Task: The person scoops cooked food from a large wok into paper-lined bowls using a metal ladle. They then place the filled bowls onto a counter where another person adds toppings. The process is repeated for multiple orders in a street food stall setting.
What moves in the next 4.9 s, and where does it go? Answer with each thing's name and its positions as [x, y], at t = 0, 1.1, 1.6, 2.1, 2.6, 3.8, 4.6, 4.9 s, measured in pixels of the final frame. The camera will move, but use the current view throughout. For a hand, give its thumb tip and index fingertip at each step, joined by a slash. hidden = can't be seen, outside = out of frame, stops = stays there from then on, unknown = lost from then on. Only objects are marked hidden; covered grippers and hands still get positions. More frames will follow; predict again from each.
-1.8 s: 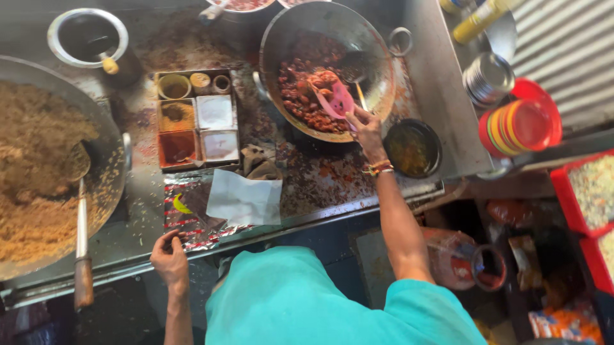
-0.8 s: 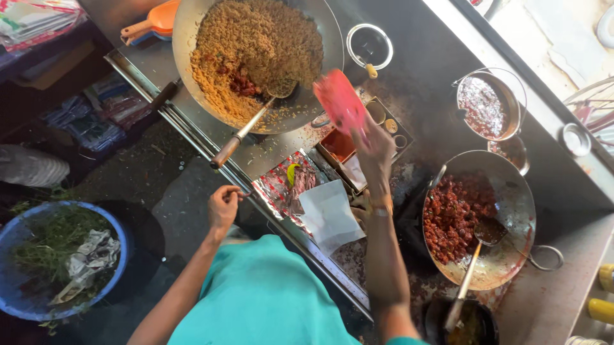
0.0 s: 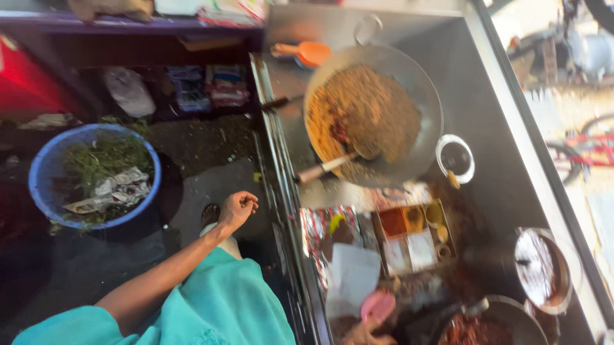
yellow plastic bowl: hidden outside outside outside [191, 29] [289, 183] [318, 236] [323, 245]
white paper sheet: hidden outside outside outside outside [290, 185] [320, 243] [326, 252]
left hand: [251, 201]/[256, 200] [126, 56]/[130, 55] outside outside [154, 12]/outside [285, 156]/[293, 155] [318, 218]/[326, 215] [323, 227]/[331, 225]
right hand: [379, 290]/[387, 284] outside outside outside [133, 3]/outside [363, 220]/[387, 234] outside outside

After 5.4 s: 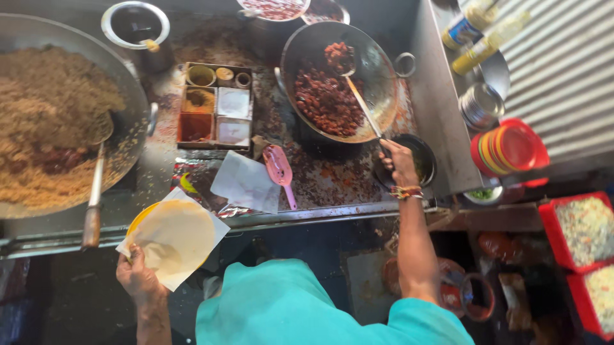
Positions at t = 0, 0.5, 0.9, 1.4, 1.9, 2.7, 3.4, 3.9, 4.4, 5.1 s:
slotted metal spatula: [359, 100] [210, 64] [115, 107] [370, 129] [303, 151] stops
long metal ladle: [98, 175] [98, 175] [98, 175] [98, 175] [98, 175] [160, 143] [133, 118] [96, 150] [124, 138] [122, 136]
yellow plastic bowl: [171, 237] [151, 256] [135, 269] [133, 265] [69, 284] outside outside [14, 343] [19, 318] [24, 336]
white paper sheet: [174, 239] [155, 257] [136, 269] [132, 266] [63, 285] outside outside [7, 344] [13, 317] [18, 337]
left hand: [136, 243]/[137, 231] [110, 271]/[113, 261] [90, 288]/[92, 276] [85, 282]/[92, 269] [4, 321]/[17, 300] outside outside outside outside outside
right hand: [383, 141]/[379, 139] [295, 121]/[294, 103] [225, 145]/[219, 129] [380, 162]/[381, 160] [185, 202]/[188, 191] [175, 140]/[194, 140] [158, 126]/[157, 117] [132, 164]/[116, 153] [172, 163]/[156, 146] [162, 146]/[146, 136]

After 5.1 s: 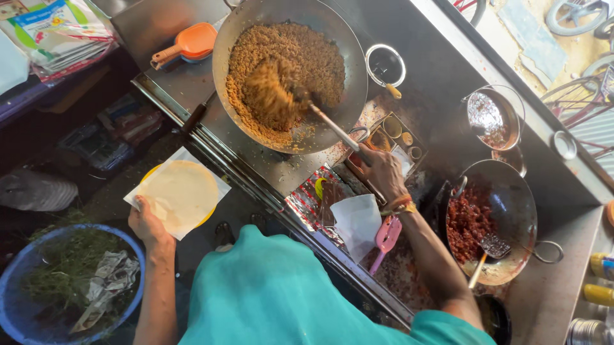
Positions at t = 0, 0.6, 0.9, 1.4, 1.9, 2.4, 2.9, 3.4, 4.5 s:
long metal ladle: [334, 127] [311, 133] [325, 142] [334, 130] [350, 122] [324, 131] [316, 130] [335, 127] [319, 138]
yellow plastic bowl: [178, 195] [199, 173] [218, 140] [267, 102] [262, 91] [222, 98] [203, 106] [235, 110] [231, 103]
white paper sheet: [178, 193] [197, 169] [217, 136] [266, 97] [260, 81] [220, 90] [201, 99] [233, 103] [228, 97]
left hand: [139, 195]/[148, 185] [156, 168]/[167, 159] [183, 132]/[193, 124] [236, 80]/[251, 81] [227, 75]/[240, 75] [185, 78]/[202, 74] [161, 88]/[181, 82] [201, 88]/[215, 86] [193, 84]/[209, 78]
right hand: [361, 159]/[358, 145] [331, 160]/[327, 156] [347, 187]/[347, 172] [360, 190]/[365, 169] [367, 175]/[372, 157] [345, 160]/[343, 145] [337, 162]/[337, 149] [359, 183]/[363, 164] [339, 174]/[341, 158]

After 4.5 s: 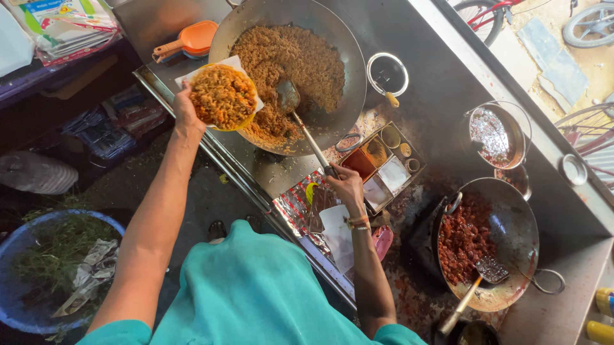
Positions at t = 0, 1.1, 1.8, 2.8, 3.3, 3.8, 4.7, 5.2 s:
long metal ladle: [310, 140] [323, 137] stops
yellow plastic bowl: [222, 98] [191, 181] outside outside outside outside hidden hidden
white paper sheet: [221, 92] [192, 174] outside outside outside outside hidden hidden
left hand: [185, 77]/[203, 72] [147, 178]/[166, 169] outside outside outside outside outside [96, 203]/[94, 196]
right hand: [328, 179]/[332, 162] [247, 177]/[238, 169] outside outside outside outside [81, 297]/[83, 283] [234, 221]/[240, 220]

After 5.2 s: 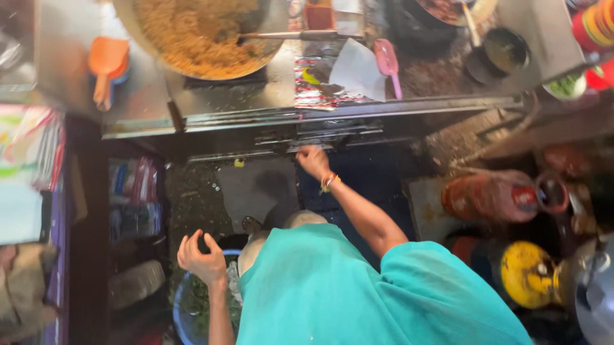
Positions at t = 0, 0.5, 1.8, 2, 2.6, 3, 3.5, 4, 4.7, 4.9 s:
white paper sheet: [358, 70] [358, 70] [387, 22] [298, 35] [57, 247] outside outside outside [197, 126] [193, 121]
purple plastic bowl: outside outside outside outside outside outside outside outside [198, 122] [195, 116]
left hand: [207, 235]/[200, 233] [229, 150]/[225, 145] [275, 86]/[272, 84] [261, 67]/[256, 61] [33, 274]/[41, 275] outside outside outside [156, 126]/[167, 124] [154, 117]/[166, 115]
right hand: [294, 151]/[295, 148] [326, 79]/[338, 66] [365, 32]/[367, 37] [282, 57]/[280, 53] [153, 190]/[136, 186] [83, 262]/[69, 264] [40, 298]/[26, 301] [59, 231]/[20, 212] [239, 72]/[239, 49] [300, 47]/[312, 32]

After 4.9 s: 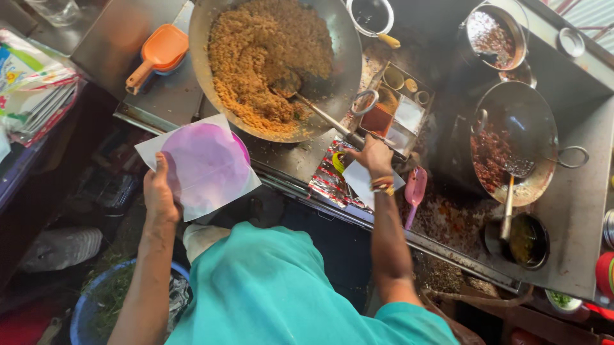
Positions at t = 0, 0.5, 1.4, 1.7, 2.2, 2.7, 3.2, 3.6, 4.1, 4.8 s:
long metal ladle: [328, 119] [380, 108] [340, 127] [329, 116] [361, 110] [347, 113] [330, 113] [325, 121] [326, 110] [340, 124]
white paper sheet: [199, 167] [197, 166] [236, 102] [261, 78] [247, 78] [237, 77] [222, 57] [209, 68] [258, 73] [222, 78]
purple plastic bowl: [204, 162] [203, 162] [241, 100] [264, 79] [249, 83] [238, 80] [223, 51] [210, 66] [259, 73] [221, 81]
left hand: [160, 155]/[176, 150] [154, 159]/[173, 150] [204, 85]/[218, 85] [232, 64]/[250, 67] [211, 67]/[230, 56] [223, 61]/[229, 67] [202, 34]/[197, 37] [179, 53]/[192, 56] [225, 58]/[240, 65] [178, 67]/[197, 61]
right hand: [341, 147]/[361, 139] [421, 111]/[417, 110] [373, 173]/[377, 160] [367, 172]/[371, 154] [385, 144]/[390, 133] [373, 139]/[377, 129] [364, 128]/[363, 125] [362, 153]/[361, 145] [364, 161]/[368, 143] [376, 142]/[374, 132]

